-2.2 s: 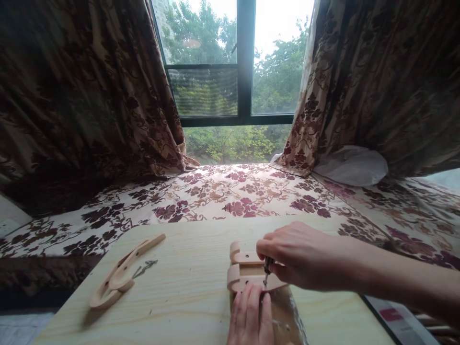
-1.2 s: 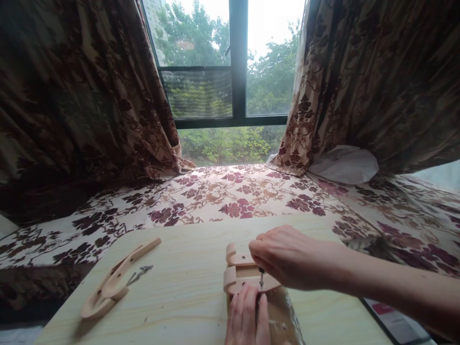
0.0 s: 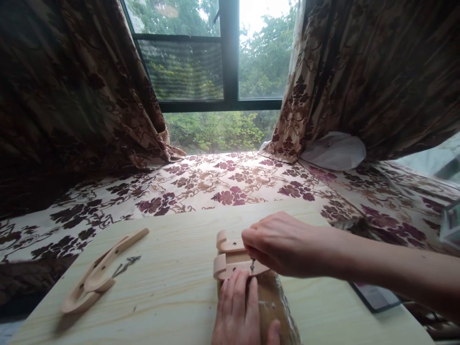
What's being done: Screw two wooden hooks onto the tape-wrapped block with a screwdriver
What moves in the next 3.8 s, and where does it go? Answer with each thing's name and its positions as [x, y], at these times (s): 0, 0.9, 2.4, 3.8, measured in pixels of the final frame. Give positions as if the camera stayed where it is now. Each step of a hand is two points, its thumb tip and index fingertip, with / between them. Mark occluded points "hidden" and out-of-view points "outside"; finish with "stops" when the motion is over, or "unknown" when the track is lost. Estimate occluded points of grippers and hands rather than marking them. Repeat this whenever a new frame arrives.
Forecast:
right hand: [253, 249]/[261, 254] [256, 248]/[264, 253] [258, 253]/[268, 260] [256, 246]/[266, 253]

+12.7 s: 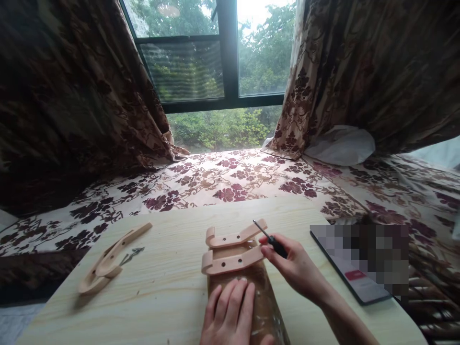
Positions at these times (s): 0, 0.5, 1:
small black-handled screwdriver: [272, 241] [276, 238] [250, 250]
left hand: [263, 328]/[252, 289] [262, 327]/[251, 288] [262, 315]/[248, 279]
right hand: [262, 246]/[259, 246] [276, 243]/[271, 235] [257, 249]/[262, 258]

